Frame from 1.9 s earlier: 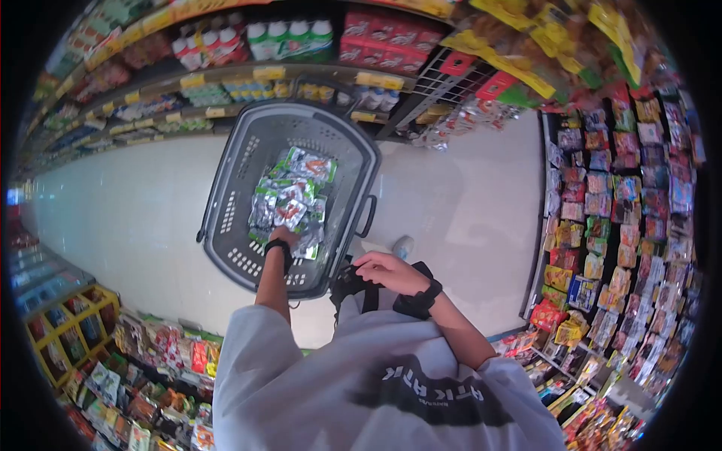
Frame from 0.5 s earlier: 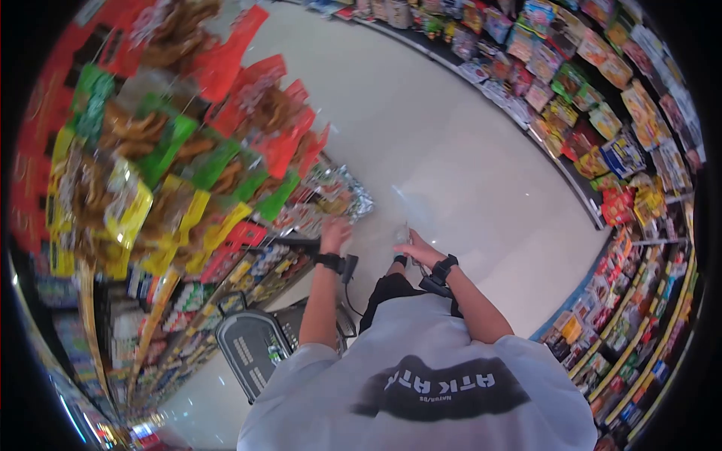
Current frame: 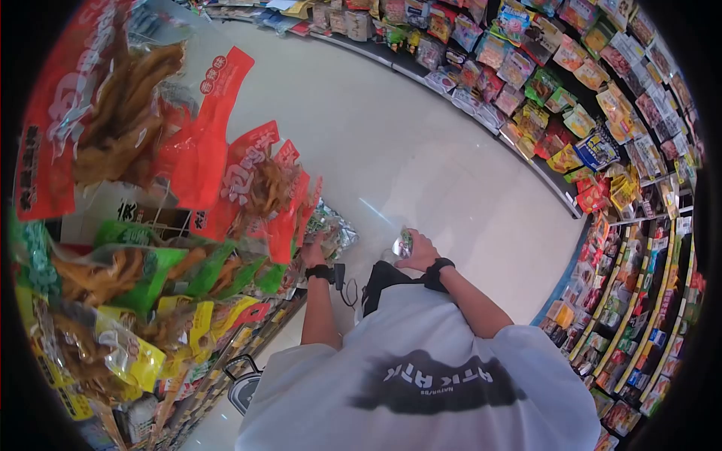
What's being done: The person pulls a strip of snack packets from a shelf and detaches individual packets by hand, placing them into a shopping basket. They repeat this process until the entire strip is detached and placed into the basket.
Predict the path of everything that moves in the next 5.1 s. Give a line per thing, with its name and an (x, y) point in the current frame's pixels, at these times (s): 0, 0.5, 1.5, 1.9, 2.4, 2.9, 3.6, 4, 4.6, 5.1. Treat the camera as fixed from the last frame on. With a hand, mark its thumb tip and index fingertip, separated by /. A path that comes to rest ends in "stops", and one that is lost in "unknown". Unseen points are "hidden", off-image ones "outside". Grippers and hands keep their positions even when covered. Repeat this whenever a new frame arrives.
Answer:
silver-green snack packet: (404, 244) (386, 234) (422, 272) (432, 279) (429, 277) (430, 277) (429, 280) (424, 281) (425, 286) (421, 291)
hanging strip of snack packets: (324, 231) (334, 240) (354, 291) (371, 289) (375, 294) (377, 294) (375, 292) (378, 293) (379, 297) (380, 301)
left hand: (319, 232)/(306, 229) (333, 248)/(331, 244) (370, 303)/(373, 286) (397, 300)/(403, 276) (397, 299)/(404, 279) (394, 298)/(403, 280) (385, 297)/(388, 279) (387, 297)/(393, 282) (388, 300)/(393, 287) (389, 305)/(397, 290)
right hand: (397, 265)/(408, 230) (383, 260)/(390, 221) (420, 281)/(425, 267) (431, 287)/(432, 276) (429, 281)/(431, 272) (428, 278)/(432, 272) (430, 277)/(431, 272) (424, 281)/(428, 277) (423, 287)/(429, 282) (422, 292)/(426, 288)

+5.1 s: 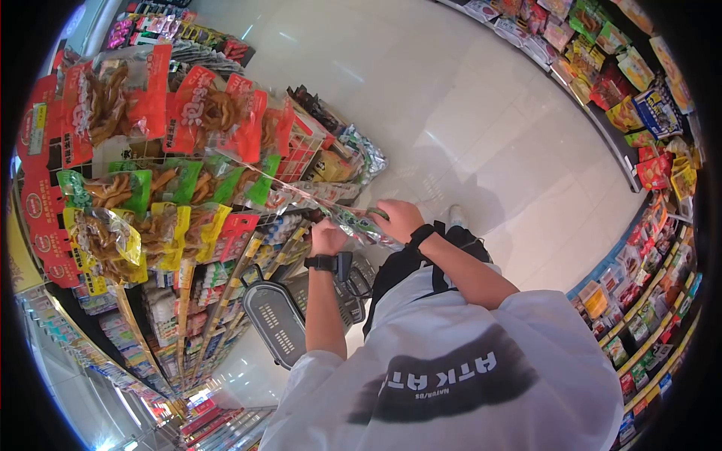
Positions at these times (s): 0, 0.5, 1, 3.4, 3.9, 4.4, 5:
hanging strip of snack packets: (347, 221) (345, 224) (347, 219) (337, 179) stops

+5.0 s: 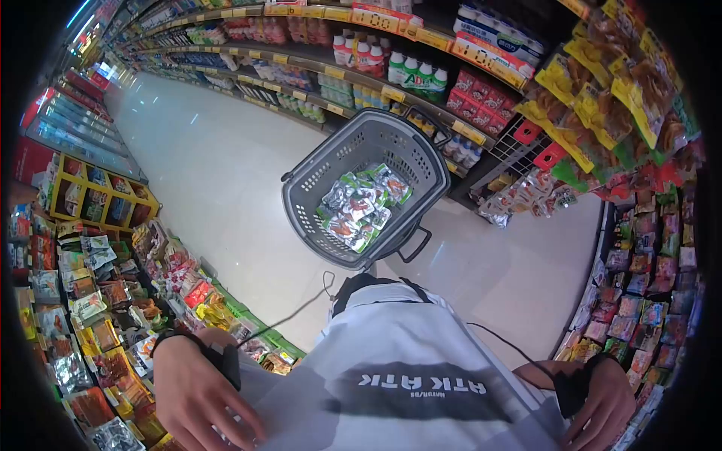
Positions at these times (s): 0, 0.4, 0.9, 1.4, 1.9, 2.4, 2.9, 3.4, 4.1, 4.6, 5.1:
green-edged snack packet: hidden hidden hidden hidden (360, 203) (470, 253) (523, 298) (524, 241) (513, 176) (513, 174) (512, 165)
left hand: outside (115, 340)/(131, 355) (322, 291)/(329, 290) (349, 238)/(349, 232) (351, 230)/(349, 217) (448, 271)/(452, 262) (528, 272)/(529, 269) (530, 169)/(529, 171) (516, 161)/(516, 156) (519, 153)/(517, 150) (505, 159)/(498, 151)
right hand: (604, 445)/outside (568, 447)/outside (365, 296)/(365, 294) (374, 314)/(377, 315) (399, 299)/(403, 297) (471, 300)/(482, 279) (537, 300)/(533, 295) (534, 237)/(533, 236) (524, 172)/(522, 175) (524, 167)/(521, 170) (518, 182)/(517, 185)

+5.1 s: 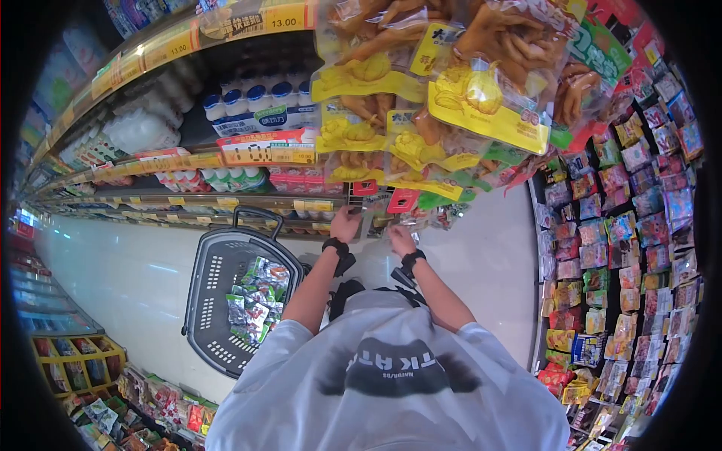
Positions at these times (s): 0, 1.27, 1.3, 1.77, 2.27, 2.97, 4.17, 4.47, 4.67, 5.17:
hanging strip of snack packets: (404, 223) (404, 223) (404, 223) (404, 223) (404, 223) (404, 223) (404, 223) (404, 223) (404, 223) (418, 212)
silver-green snack packet: hidden hidden hidden hidden hidden hidden (414, 344) (444, 338) (465, 325) (483, 259)
left hand: (361, 215)/(352, 208) (374, 350)/(379, 348) (373, 352)/(378, 349) (344, 364)/(349, 358) (265, 331)/(266, 325) (237, 320)/(245, 317) (408, 357)/(406, 346) (436, 340)/(437, 334) (456, 321)/(456, 316) (471, 213)/(463, 206)
right hand: (388, 230)/(390, 230) (438, 350)/(434, 350) (437, 351)/(432, 352) (417, 353)/(413, 352) (323, 380)/(326, 380) (321, 375)/(322, 375) (431, 354)/(429, 342) (450, 343)/(447, 334) (469, 326)/(465, 324) (485, 262)/(484, 258)

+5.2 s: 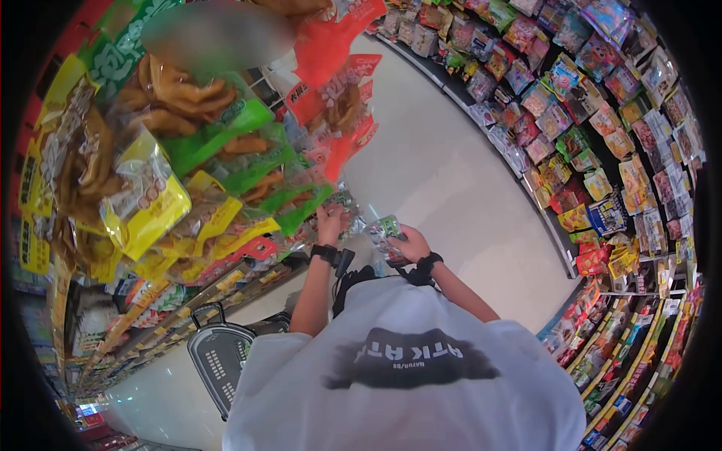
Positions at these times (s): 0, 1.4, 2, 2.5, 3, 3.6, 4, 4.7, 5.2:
hanging strip of snack packets: (328, 214) (338, 212) (322, 235) stops
silver-green snack packet: (387, 237) (357, 216) hidden hidden hidden hidden hidden hidden hidden
green-edged snack packet: hidden hidden hidden hidden hidden hidden hidden (249, 402) (264, 411)
left hand: (339, 204)/(333, 199) (336, 201)/(341, 202) (340, 301)/(347, 297) (341, 371)/(345, 365) (263, 413)/(265, 406) (277, 387)/(271, 381) (273, 382)/(268, 376) (238, 410)/(247, 406) (257, 425)/(252, 415)
right hand: (390, 239)/(390, 233) (352, 201)/(361, 207) (403, 294)/(399, 295) (411, 332)/(407, 331) (361, 358)/(363, 354) (268, 427)/(269, 422) (269, 420)/(266, 413) (259, 412)/(259, 396) (268, 417)/(264, 402)

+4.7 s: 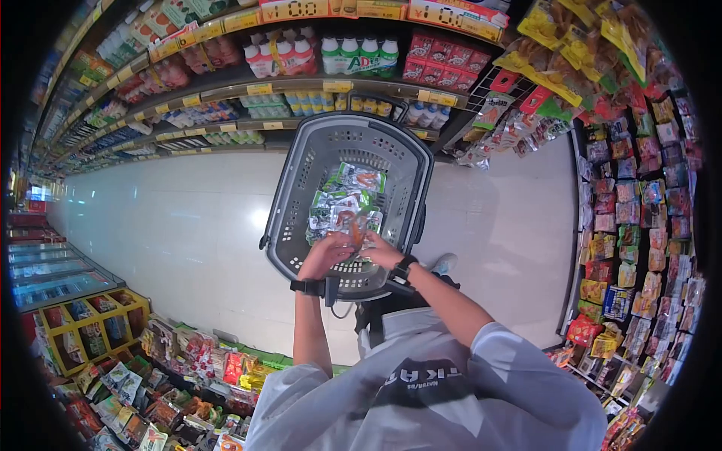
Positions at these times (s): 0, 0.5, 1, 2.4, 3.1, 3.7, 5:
green-edged snack packet: (492, 112) (492, 112) (492, 112) (494, 113) (484, 142) (500, 148) (492, 143)
green-edged snack packet: (354, 231) (455, 236) (559, 233) (529, 168) (535, 180) (539, 140) (523, 130)
left hand: (335, 235)/(346, 236) (429, 254)/(423, 236) (550, 231)/(550, 228) (497, 102)/(492, 102) (501, 113)/(498, 108) (520, 118)/(518, 116) (518, 110)/(518, 114)
right hand: (359, 253)/(363, 233) (464, 244)/(455, 226) (575, 240)/(570, 228) (535, 171)/(532, 175) (538, 183)/(534, 187) (542, 148)/(539, 152) (528, 138)/(524, 143)

